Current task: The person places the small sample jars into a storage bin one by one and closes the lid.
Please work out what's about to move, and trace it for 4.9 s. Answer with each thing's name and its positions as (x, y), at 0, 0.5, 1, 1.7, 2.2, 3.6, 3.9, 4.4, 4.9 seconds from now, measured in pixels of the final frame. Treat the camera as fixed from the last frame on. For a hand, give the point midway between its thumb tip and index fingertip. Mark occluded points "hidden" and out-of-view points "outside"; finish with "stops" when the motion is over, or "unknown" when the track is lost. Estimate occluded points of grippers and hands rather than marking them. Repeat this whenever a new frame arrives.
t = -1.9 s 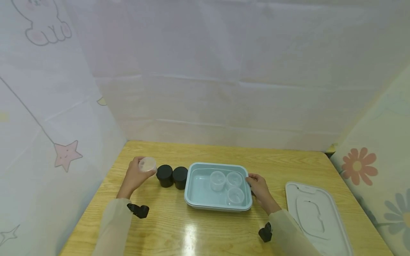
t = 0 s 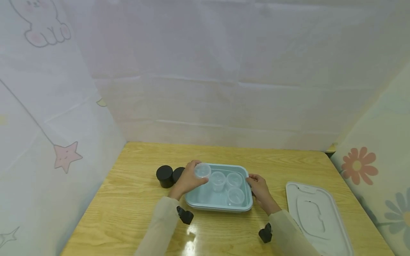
small clear plastic jar: (202, 173) (206, 183) (214, 190) (218, 196) stops
left hand: (209, 172) (213, 183) (219, 192) (224, 196) (220, 192) (177, 170) (172, 171) (169, 172) (169, 174)

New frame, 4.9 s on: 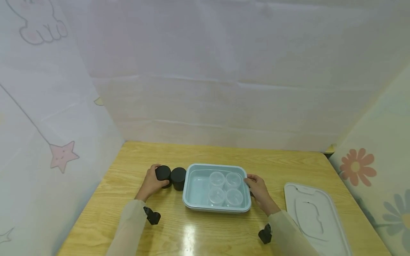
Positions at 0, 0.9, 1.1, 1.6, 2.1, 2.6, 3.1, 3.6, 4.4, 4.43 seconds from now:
small black jar: (163, 176) (158, 173) (156, 171) (162, 164) (175, 159) (188, 161) (196, 164) (196, 171) (198, 178) (199, 178)
left hand: (167, 174) (161, 171) (159, 168) (165, 161) (180, 156) (192, 158) (200, 162) (201, 167) (202, 173) (202, 173)

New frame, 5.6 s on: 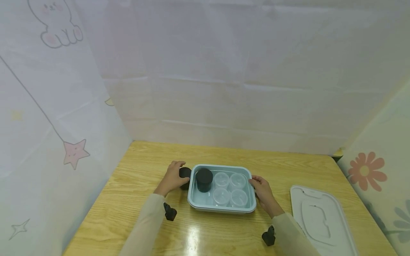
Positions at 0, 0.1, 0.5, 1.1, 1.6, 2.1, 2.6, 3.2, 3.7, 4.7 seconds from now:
small black jar: (184, 178) (184, 178) (184, 177) (181, 178) (181, 174) (182, 169) (183, 169) (191, 175) (199, 182) (199, 188)
left hand: (191, 171) (190, 172) (189, 175) (186, 175) (186, 171) (187, 167) (188, 166) (197, 172) (204, 178) (205, 186)

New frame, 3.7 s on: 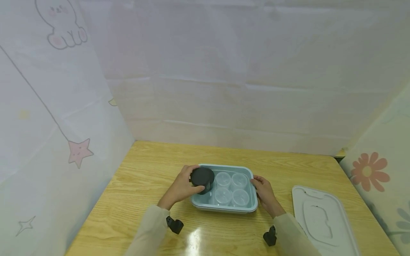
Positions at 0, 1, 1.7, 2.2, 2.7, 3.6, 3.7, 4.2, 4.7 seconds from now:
small black jar: (201, 180) (201, 187) (202, 191) (202, 191) (204, 193) stops
left hand: (206, 177) (207, 185) (207, 191) (207, 191) (206, 191) (195, 190) (195, 191) (197, 201) (223, 220)
right hand: (256, 179) (256, 179) (256, 179) (256, 179) (256, 179) (259, 180) (261, 180) (276, 180) (296, 183)

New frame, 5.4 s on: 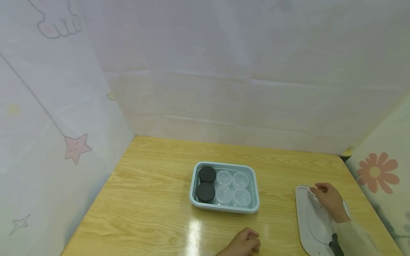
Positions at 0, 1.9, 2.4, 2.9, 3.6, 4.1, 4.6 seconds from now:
white plastic bin lid: (325, 225) (318, 228) (307, 223) (305, 213) (286, 201) (271, 199) hidden
left hand: (264, 242) (298, 250) (285, 243) (283, 231) (261, 208) (243, 199) unknown
right hand: (319, 187) (338, 203) unknown

